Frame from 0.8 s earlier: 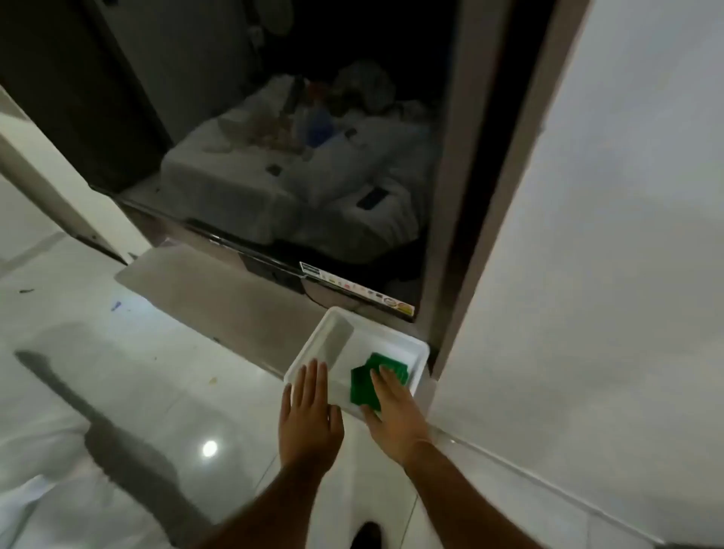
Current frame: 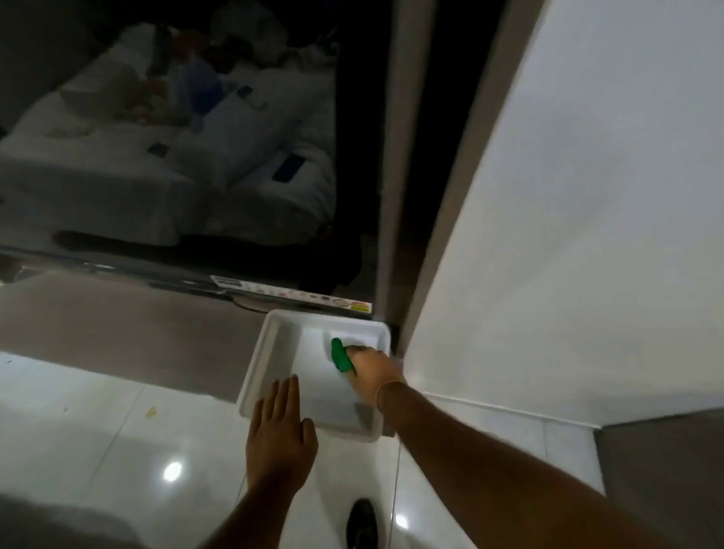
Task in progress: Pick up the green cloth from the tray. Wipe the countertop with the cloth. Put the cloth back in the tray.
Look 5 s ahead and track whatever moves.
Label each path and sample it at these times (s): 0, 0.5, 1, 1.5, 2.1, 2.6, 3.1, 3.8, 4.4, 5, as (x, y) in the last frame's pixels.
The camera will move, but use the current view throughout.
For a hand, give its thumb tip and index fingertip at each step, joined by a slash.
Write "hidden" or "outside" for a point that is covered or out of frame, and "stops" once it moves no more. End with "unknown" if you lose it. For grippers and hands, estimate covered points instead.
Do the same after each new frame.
green cloth: (342, 355) (722, 501) hidden outside outside outside outside outside outside outside
left hand: (307, 414)/(291, 375) (633, 492)/(623, 435) outside outside outside outside outside outside outside (716, 505)/(707, 421)
right hand: (349, 365)/(351, 356) outside/(718, 517) unknown

